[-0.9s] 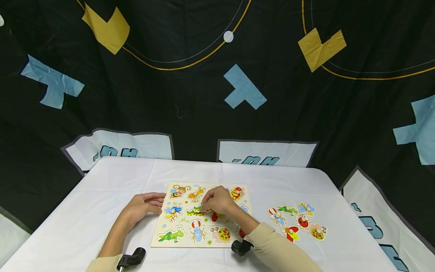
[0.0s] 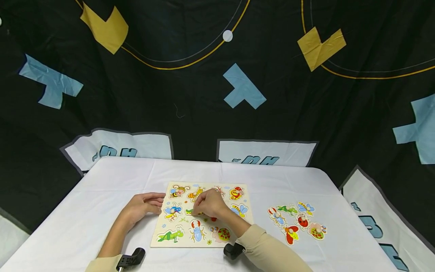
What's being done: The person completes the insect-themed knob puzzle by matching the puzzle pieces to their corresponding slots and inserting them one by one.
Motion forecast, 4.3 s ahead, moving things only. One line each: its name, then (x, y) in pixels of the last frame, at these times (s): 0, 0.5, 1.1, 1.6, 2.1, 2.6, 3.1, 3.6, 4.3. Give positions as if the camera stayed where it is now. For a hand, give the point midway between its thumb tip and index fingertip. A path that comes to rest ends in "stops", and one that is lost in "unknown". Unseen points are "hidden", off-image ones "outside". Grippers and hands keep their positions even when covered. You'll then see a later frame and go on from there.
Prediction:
right hand: (190, 209) (190, 210) (190, 210) (194, 207) (204, 203) (217, 199) (233, 199) (247, 202) (264, 210)

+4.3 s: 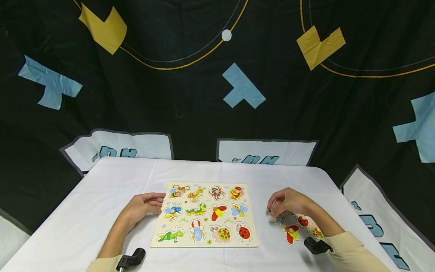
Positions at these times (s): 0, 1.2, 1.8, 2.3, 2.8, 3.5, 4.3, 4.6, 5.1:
red-winged firefly puzzle piece: (292, 233) (291, 234) (291, 235) (291, 235) (290, 233) (275, 225) (262, 216) (254, 214) (242, 213)
right hand: (264, 209) (283, 228) (284, 230) (284, 230) (283, 228) (269, 220) (255, 212) (248, 209) (237, 208)

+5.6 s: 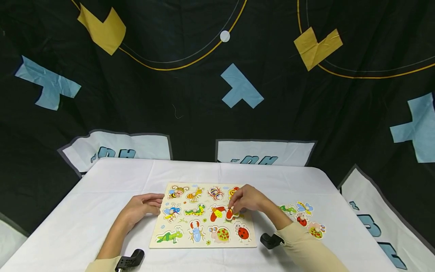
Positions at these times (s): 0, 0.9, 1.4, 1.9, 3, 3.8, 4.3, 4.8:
red-winged firefly puzzle piece: (232, 214) (217, 213) stops
right hand: (226, 208) (213, 208) (211, 209) (211, 210) (216, 205) (234, 201) (248, 199) (260, 196)

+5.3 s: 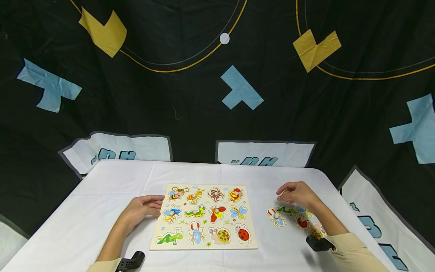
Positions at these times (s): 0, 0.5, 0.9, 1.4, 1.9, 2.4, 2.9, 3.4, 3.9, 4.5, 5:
blue-winged yellow insect puzzle piece: (307, 212) (307, 212) (307, 212) (307, 212) (304, 208) (304, 208) (304, 208) (302, 206) (296, 204) (285, 201) (273, 202)
right hand: (272, 194) (284, 194) (293, 197) (298, 204) (299, 208) (299, 208) (299, 207) (298, 205) (291, 203) (280, 200) (267, 200)

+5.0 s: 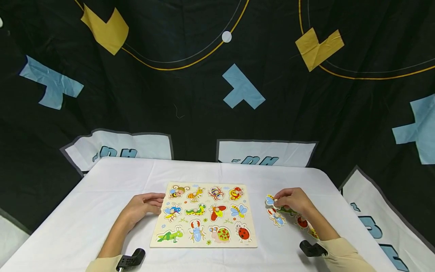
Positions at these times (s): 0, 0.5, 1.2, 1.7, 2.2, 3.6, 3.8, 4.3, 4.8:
blue-winged yellow insect puzzle piece: (273, 202) (260, 202) (247, 206) (240, 209) stops
right hand: (268, 199) (256, 201) (244, 205) (238, 207) (234, 209) (233, 210) (234, 209) (241, 206) (250, 203)

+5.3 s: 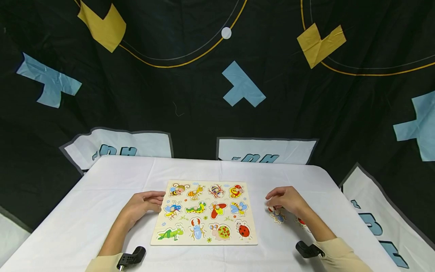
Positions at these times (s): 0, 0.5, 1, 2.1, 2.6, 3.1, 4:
green mantis puzzle piece: (288, 207) (288, 207) (288, 207) (285, 207) (285, 207) (285, 206) (276, 202)
right hand: (261, 199) (273, 199) (278, 201) (280, 204) (280, 204) (280, 204) (272, 200)

